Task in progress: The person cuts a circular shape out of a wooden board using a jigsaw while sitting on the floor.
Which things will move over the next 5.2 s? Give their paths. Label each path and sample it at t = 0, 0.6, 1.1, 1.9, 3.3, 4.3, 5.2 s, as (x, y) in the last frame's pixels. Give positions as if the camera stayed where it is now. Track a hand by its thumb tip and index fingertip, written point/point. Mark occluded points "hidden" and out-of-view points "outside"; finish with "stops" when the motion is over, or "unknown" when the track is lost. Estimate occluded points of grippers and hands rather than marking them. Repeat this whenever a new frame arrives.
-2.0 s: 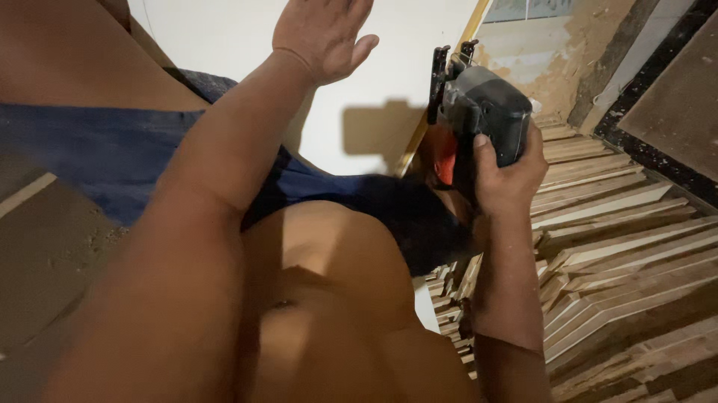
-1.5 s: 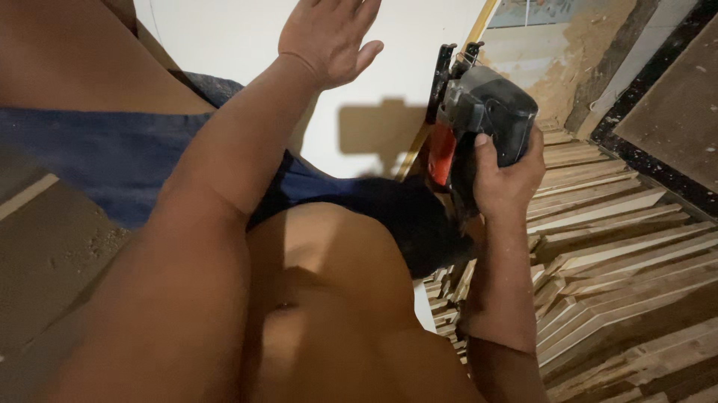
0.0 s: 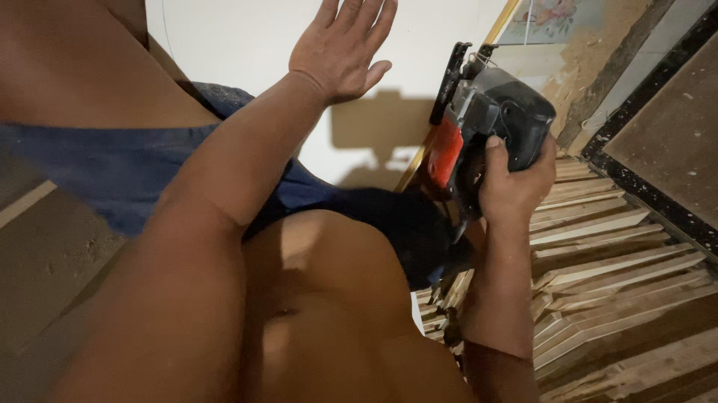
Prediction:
black and red jigsaw: (494, 123) (500, 113) (508, 101) (515, 87) (527, 61) (527, 42) (538, 11)
white wooden board: (328, 69) (330, 66) (332, 65) (334, 63) (338, 49) (331, 32) (333, 36)
right hand: (497, 140)/(521, 125) (504, 130)/(532, 116) (514, 119)/(541, 107) (525, 102)/(554, 83) (539, 75)/(577, 39) (543, 49)/(585, 11) (555, 19)/outside

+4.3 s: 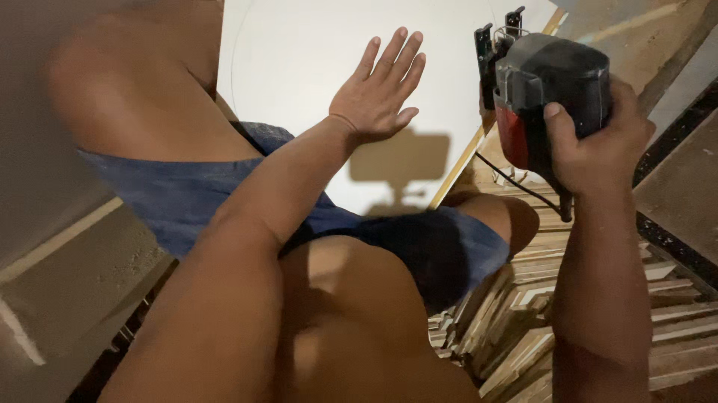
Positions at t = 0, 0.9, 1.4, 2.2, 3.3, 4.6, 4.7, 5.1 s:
black and red jigsaw: (541, 101) (549, 76) (550, 68) (549, 52) (550, 21) outside outside outside
right hand: (555, 107)/(592, 77) (565, 84)/(601, 50) (564, 76)/(599, 42) (564, 60)/(601, 22) (564, 29)/outside (560, 0)/outside outside outside

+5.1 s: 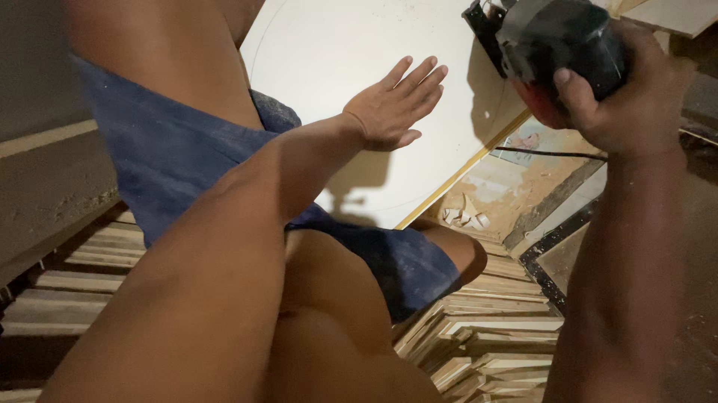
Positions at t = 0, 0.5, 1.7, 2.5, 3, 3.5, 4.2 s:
black and red jigsaw: (554, 54) (554, 44) (517, 57) (567, 269) (500, 253) (444, 240) (439, 236)
white wooden board: (378, 92) (377, 91) (366, 81) hidden hidden hidden (343, 121)
left hand: (415, 136)/(439, 90) (415, 136)/(439, 88) (418, 109)/(422, 76) unknown
right hand: (567, 73)/(600, 28) (563, 64)/(598, 15) (527, 40)/(561, 16) (568, 280)/(604, 275) (496, 271)/(522, 265) (441, 261)/(468, 248) (440, 252)/(468, 248)

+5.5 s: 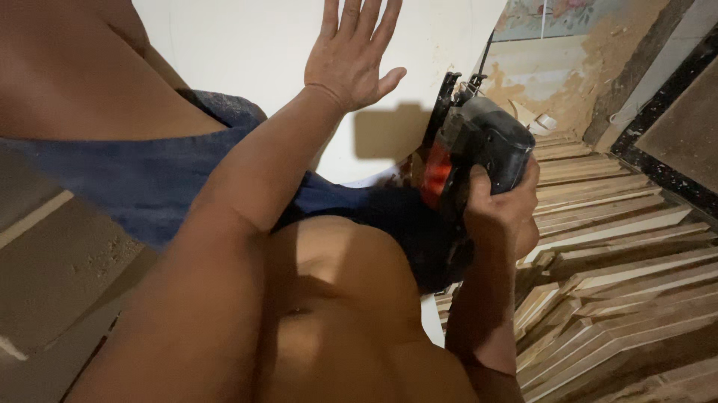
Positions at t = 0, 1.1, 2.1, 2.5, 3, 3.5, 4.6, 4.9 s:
black and red jigsaw: (476, 146) (488, 132) (498, 114) (504, 106) (508, 98) (514, 88) (523, 61) (522, 54)
white wooden board: (320, 65) (323, 59) (324, 59) (324, 57) (325, 52) (327, 47) (324, 35) (325, 31)
right hand: (479, 170)/(521, 157) (494, 156)/(533, 136) (507, 135)/(548, 109) (513, 127)/(552, 100) (515, 119)/(558, 88) (522, 110)/(565, 76) (530, 84)/(580, 42) (532, 76)/(576, 32)

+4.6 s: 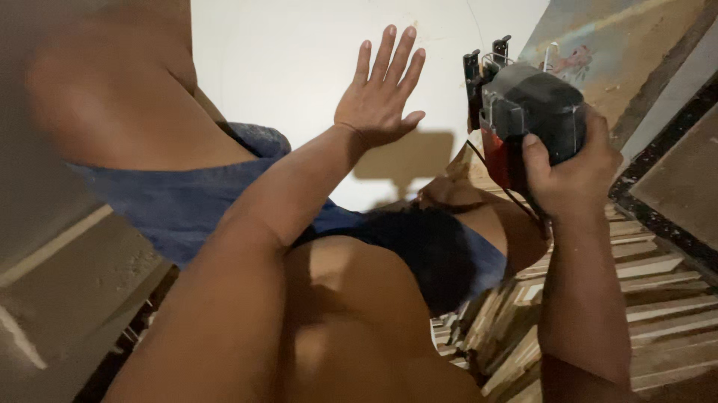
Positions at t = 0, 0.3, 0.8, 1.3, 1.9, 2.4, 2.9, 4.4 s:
black and red jigsaw: (527, 118) (528, 112) (531, 99) (531, 85) (532, 72) (530, 63) (528, 52) (522, 25)
right hand: (534, 138)/(578, 106) (535, 131)/(575, 98) (538, 121)/(580, 85) (540, 111)/(584, 69) (541, 98)/(587, 51) (541, 88)/(588, 35) (537, 79)/(583, 25) (535, 48)/outside

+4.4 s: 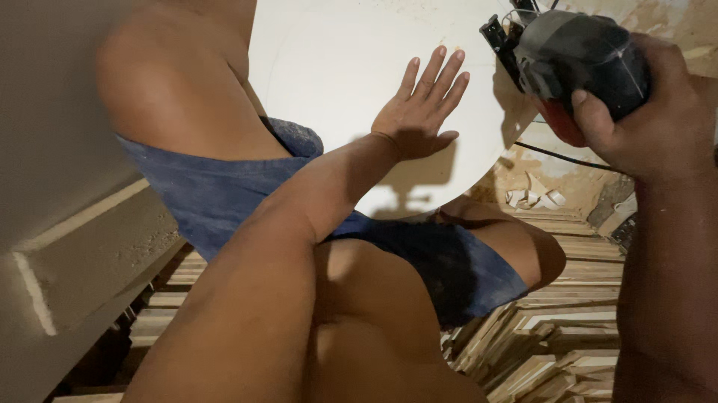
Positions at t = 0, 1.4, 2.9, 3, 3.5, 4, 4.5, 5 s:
black and red jigsaw: (574, 69) (566, 47) (557, 23) (556, 21) (551, 13) (542, 6) (520, 17) (499, 31)
white wooden board: (389, 90) (392, 85) (395, 84) (394, 84) (393, 86) (390, 83) (383, 85) (372, 70)
left hand: (454, 137)/(466, 73) (453, 136)/(466, 74) (451, 136)/(466, 75) (451, 135)/(466, 74) (450, 137)/(466, 76) (454, 137)/(468, 75) (453, 148)/(466, 108) (444, 178)/(441, 157)
right hand: (584, 93)/(634, 41) (583, 74)/(615, 15) (574, 56)/outside (574, 52)/outside (571, 49)/outside (559, 38)/outside (530, 35)/outside (506, 30)/outside

